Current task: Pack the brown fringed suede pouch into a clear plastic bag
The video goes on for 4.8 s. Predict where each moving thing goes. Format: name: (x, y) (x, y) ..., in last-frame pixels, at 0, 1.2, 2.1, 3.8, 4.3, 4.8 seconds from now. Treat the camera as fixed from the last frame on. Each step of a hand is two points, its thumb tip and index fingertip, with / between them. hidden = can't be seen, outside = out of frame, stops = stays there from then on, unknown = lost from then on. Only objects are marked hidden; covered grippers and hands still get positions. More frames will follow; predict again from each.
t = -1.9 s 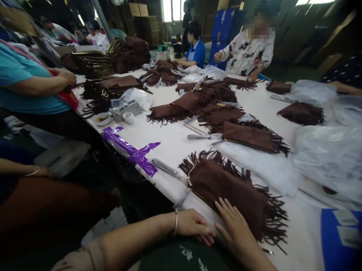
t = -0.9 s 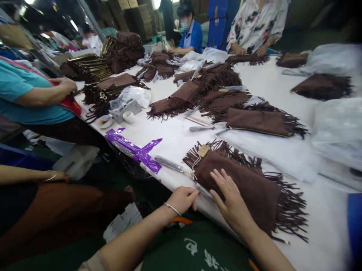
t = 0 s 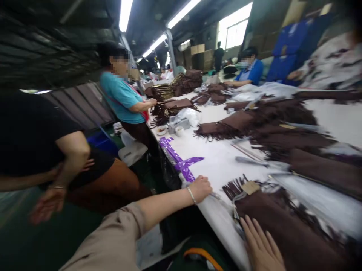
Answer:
brown fringed suede pouch: (286, 233) (308, 263) (314, 268) hidden outside outside
left hand: (211, 197)/(210, 197) (232, 199)/(230, 205) (281, 237)/(278, 221) unknown

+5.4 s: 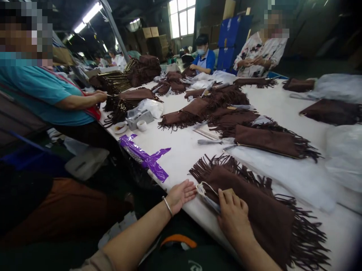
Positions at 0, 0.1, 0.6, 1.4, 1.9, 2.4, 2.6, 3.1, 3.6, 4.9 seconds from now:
brown fringed suede pouch: (252, 211) (246, 206) (238, 192) (269, 210) (288, 219) (260, 198) (251, 191) (244, 187) (242, 189) (264, 196)
left hand: (188, 182)/(193, 186) (191, 181)/(197, 185) (205, 175)/(218, 183) (234, 198)/(233, 180) (222, 164)/(223, 161) (230, 182)/(240, 175) (238, 204)/(254, 201) (207, 174)/(211, 166) (216, 183)/(218, 174) (233, 202)/(236, 186)
right hand: (223, 213)/(218, 192) (222, 213)/(218, 193) (230, 209)/(221, 192) (221, 226)/(225, 204) (256, 229)/(252, 211) (248, 200)/(244, 189) (247, 185)/(243, 176) (219, 175)/(214, 169) (227, 180)/(226, 170) (263, 227)/(257, 217)

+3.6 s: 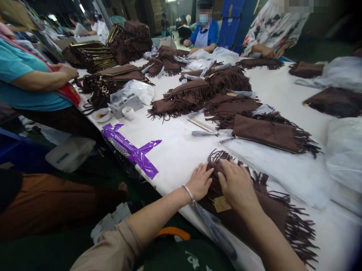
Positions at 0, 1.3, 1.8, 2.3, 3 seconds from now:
brown fringed suede pouch: (248, 209) (249, 209) (246, 207) (254, 217) (247, 217)
left hand: (210, 179)/(213, 169) (228, 203)/(233, 185) (265, 249)/(281, 246) (276, 269)/(296, 266) (202, 171)/(201, 167)
right hand: (222, 177)/(222, 165) (259, 232)/(253, 220) outside/(266, 260) (357, 269)/(312, 232) (290, 256)/(278, 227)

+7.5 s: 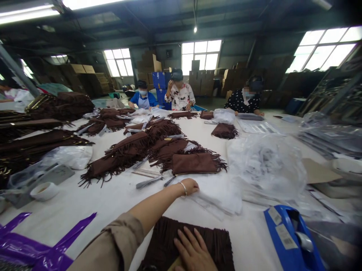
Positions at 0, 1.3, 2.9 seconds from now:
brown fringed suede pouch: (189, 247) outside outside
left hand: (199, 191)/(198, 192) (203, 183)/(205, 174) unknown
right hand: outside/(174, 243) (204, 199)/(206, 196) (198, 188)/(199, 180)

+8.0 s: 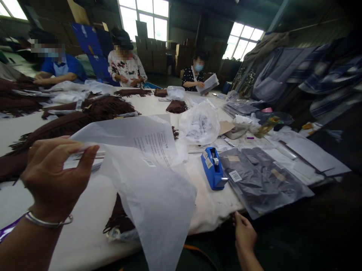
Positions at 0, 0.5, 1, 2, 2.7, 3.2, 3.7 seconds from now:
clear plastic bag: (152, 177) (165, 165) (172, 167) (154, 160) (146, 184) (151, 187) (151, 178)
left hand: (100, 153)/(84, 150) (117, 145)/(105, 142) (131, 167)/(120, 176) (92, 138)/(102, 142) (138, 159)/(136, 159) (140, 160)/(134, 163) (132, 157)/(133, 156)
right hand: (237, 213)/(237, 217) (235, 226)/(231, 222) (175, 206)/(164, 192) unknown

